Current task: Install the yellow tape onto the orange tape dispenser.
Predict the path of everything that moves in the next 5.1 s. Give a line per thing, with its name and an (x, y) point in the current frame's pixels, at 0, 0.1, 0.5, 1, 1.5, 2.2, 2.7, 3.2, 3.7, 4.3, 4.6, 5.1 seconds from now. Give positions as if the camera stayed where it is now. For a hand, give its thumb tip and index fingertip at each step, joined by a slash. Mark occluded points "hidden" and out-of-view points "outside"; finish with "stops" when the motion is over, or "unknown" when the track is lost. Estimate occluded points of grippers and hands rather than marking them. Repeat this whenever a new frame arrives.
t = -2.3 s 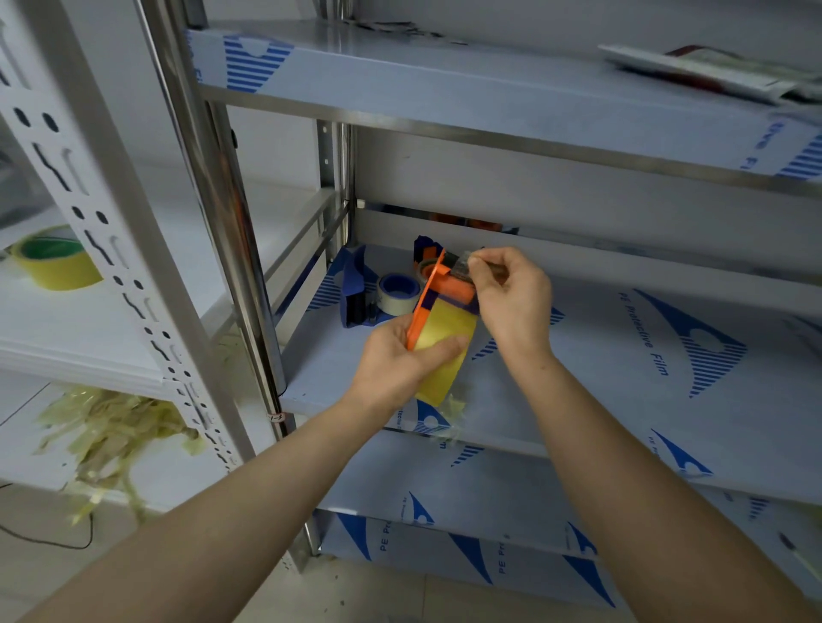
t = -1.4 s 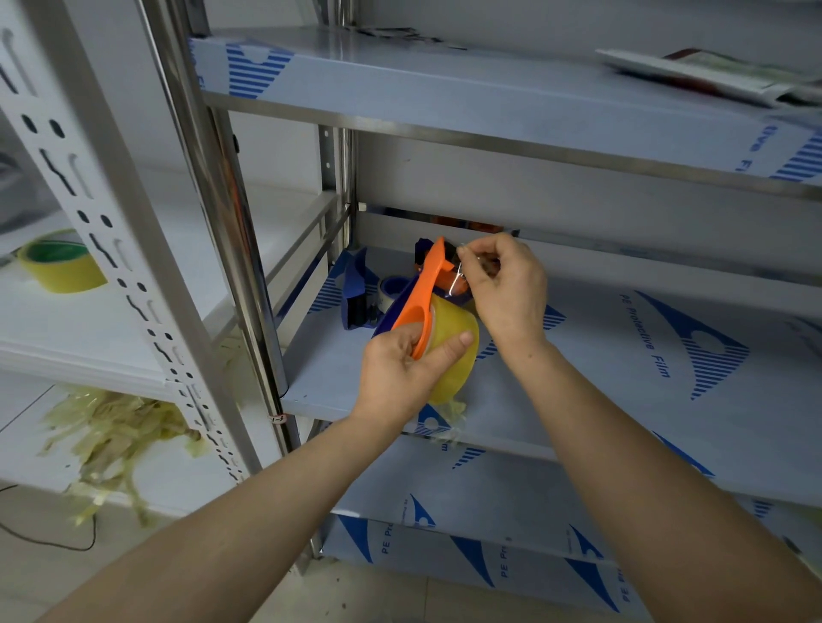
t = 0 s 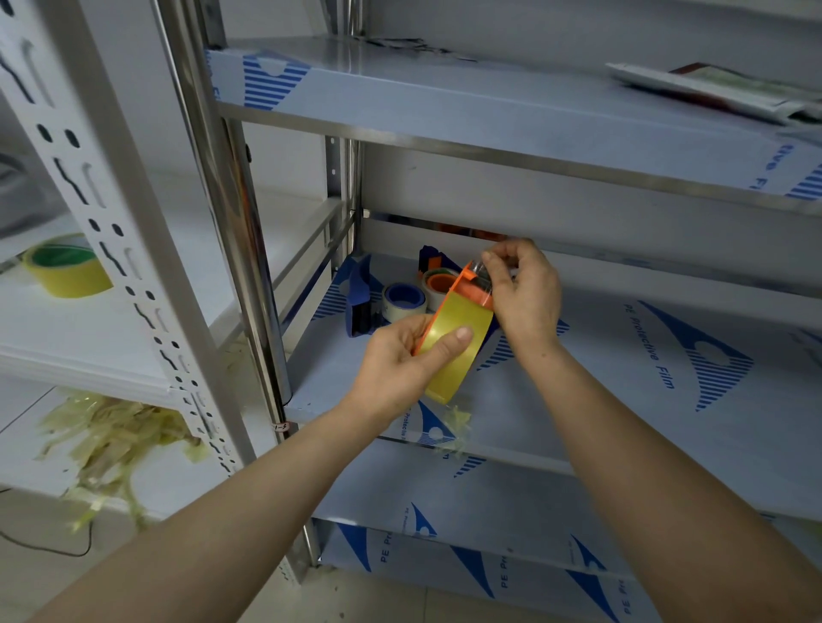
orange and navy tape dispenser with yellow tape: (455, 329) (453, 327) (449, 328) (439, 345) (427, 358) (431, 350) (434, 349) (445, 354) (443, 360) stops
left hand: (471, 336)/(467, 337) (475, 348)/(465, 335) (476, 347)/(459, 341) (437, 332)/(429, 345) (421, 326)/(411, 350) (392, 298)/(397, 334) (413, 306)/(396, 345) (420, 312)/(409, 352) (419, 320)/(410, 359) (416, 324)/(409, 362) (403, 313)/(399, 356) (415, 319)/(400, 356)
right hand: (490, 249)/(492, 250) (491, 249)/(493, 249) (490, 253)/(492, 256) (498, 255)/(498, 260) (502, 257)/(502, 260) (480, 323)/(483, 324) (466, 329)/(462, 327) (491, 284)/(478, 295) (491, 301)/(478, 301) (479, 292)/(470, 294) (479, 295)/(473, 298) (474, 288)/(464, 297)

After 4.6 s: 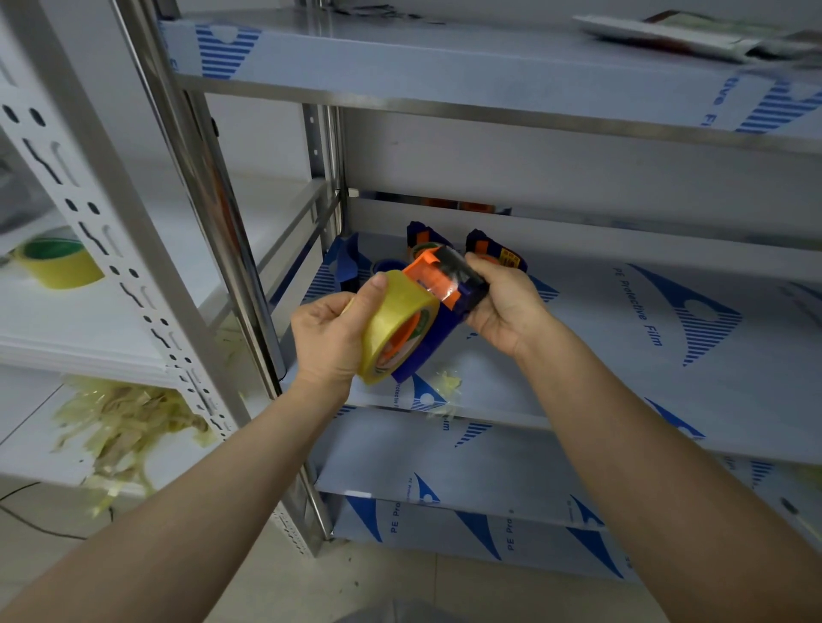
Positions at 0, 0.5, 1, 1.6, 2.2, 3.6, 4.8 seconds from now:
orange and navy tape dispenser with yellow tape: (417, 317) (418, 322) (414, 313) (413, 299) (472, 315) (555, 320) (558, 295)
left hand: (378, 277)/(377, 318) (389, 281)/(380, 320) (375, 273)/(378, 310) (359, 270)/(387, 289) (430, 289)/(444, 320) (480, 317)/(477, 316) (455, 301)/(451, 303)
right hand: (456, 258)/(450, 262) (451, 252)/(443, 262) (454, 255)/(448, 256) (409, 309)/(416, 311) (480, 330)/(498, 316) (531, 346)/(548, 328) (530, 320)/(554, 313)

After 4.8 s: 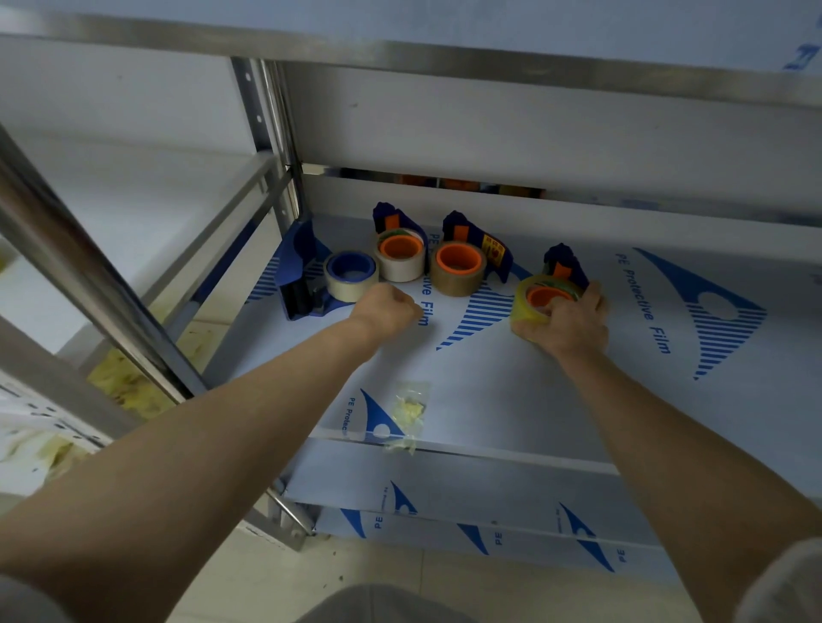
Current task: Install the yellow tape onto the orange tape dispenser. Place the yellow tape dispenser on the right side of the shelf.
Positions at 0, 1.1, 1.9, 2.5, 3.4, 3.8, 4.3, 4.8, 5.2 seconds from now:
orange and navy tape dispenser with yellow tape: (548, 294) (582, 307) (719, 368) outside outside outside outside outside outside
left hand: (419, 308)/(413, 312) (511, 337)/(519, 335) (614, 381)/(609, 344) outside outside outside outside outside (818, 414)/(772, 370)
right hand: (513, 325)/(543, 315) (537, 354)/(557, 333) (645, 410)/(704, 381) outside outside outside outside outside outside/(806, 387)

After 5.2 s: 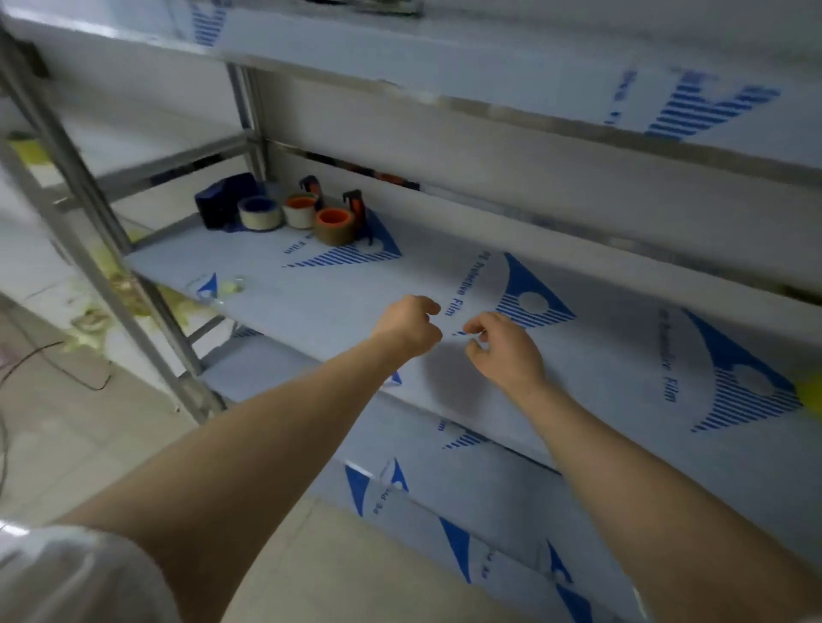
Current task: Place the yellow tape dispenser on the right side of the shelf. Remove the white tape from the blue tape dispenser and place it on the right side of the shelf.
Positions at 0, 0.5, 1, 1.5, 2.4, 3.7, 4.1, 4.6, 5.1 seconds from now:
blue tape dispenser: (227, 204) (227, 204) (227, 204) (227, 204) (235, 239) (250, 264) (223, 255) (241, 261) (241, 261)
white tape roll with patterned core: (259, 213) (259, 213) (259, 213) (256, 215) (213, 242) (254, 229) (256, 240) (259, 225) (375, 317)
left hand: (435, 330)/(435, 303) (241, 296)/(246, 274) (176, 241)/(176, 229) (155, 209)/(159, 197) (179, 243)/(190, 200) (174, 244)/(194, 208) (203, 251)/(202, 190) (242, 246)/(262, 209) (368, 333)/(370, 335)
right hand: (471, 339)/(467, 327) (292, 288)/(288, 281) (243, 223)/(240, 221) (250, 220)/(253, 210) (192, 249)/(208, 246) (233, 232)/(273, 214) (235, 245)/(282, 229) (270, 214)/(275, 241) (402, 335)/(401, 348)

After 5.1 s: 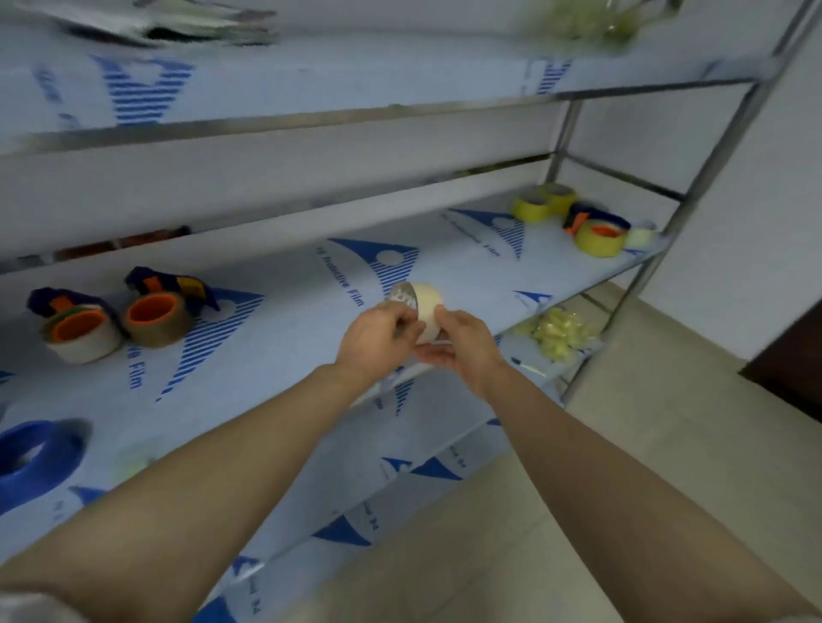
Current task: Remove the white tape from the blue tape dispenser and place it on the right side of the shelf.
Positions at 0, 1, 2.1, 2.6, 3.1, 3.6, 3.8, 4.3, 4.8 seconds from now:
white tape roll with patterned core: (416, 311) (646, 214) (724, 167) (708, 193) (690, 211) (699, 204) stops
pale cream tape roll: (640, 236) (640, 236) (668, 226) (721, 218) (702, 196) (688, 195) stops
yellow tape roll with green core: hidden (599, 210) (599, 210) (599, 210) (599, 210) (599, 210) (599, 210) (585, 213) (601, 169)
left hand: (420, 326)/(413, 330) (617, 237)/(610, 232) (669, 192)/(659, 190) (666, 215)/(656, 218) (653, 229)/(643, 234) (631, 196)/(625, 204) (626, 190)/(621, 197) (602, 187)/(597, 192) (602, 187)/(596, 190)
right hand: (439, 308)/(427, 325) (664, 252)/(659, 256) (674, 234)/(666, 237) (720, 229)/(710, 227) (691, 215)/(682, 218) (664, 203)/(652, 200) (646, 192)/(635, 192) (596, 221)/(595, 218) (610, 177)/(600, 178)

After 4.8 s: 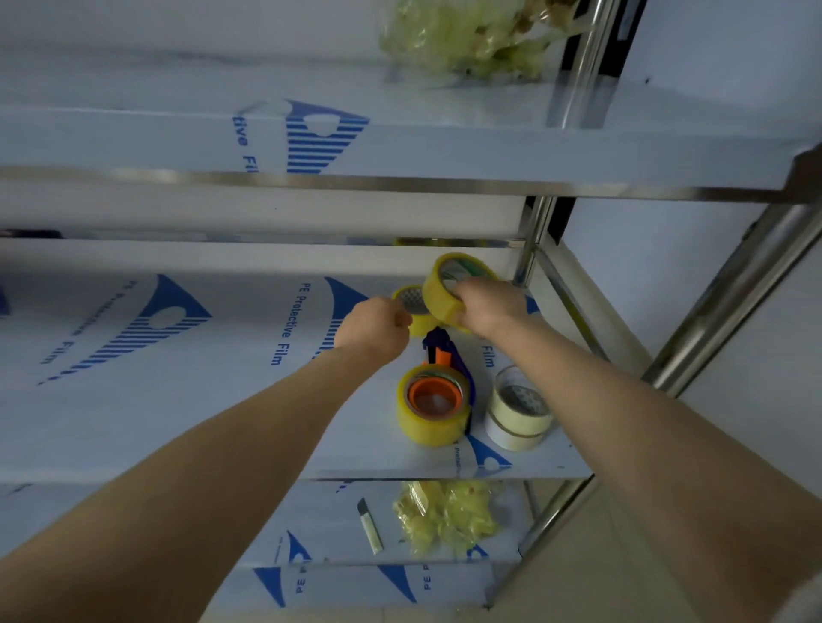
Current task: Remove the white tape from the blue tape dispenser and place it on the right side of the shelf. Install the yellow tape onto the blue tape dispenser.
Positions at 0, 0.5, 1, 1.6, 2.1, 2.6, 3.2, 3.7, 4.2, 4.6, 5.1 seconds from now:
yellow tape roll with green core: (459, 288) (279, 362) outside outside outside outside outside outside outside outside outside
left hand: (393, 320)/(407, 320) (226, 369)/(237, 363) outside outside outside outside outside outside outside outside outside
right hand: (455, 306)/(455, 301) (262, 341)/(272, 363) outside outside outside outside outside outside outside outside outside

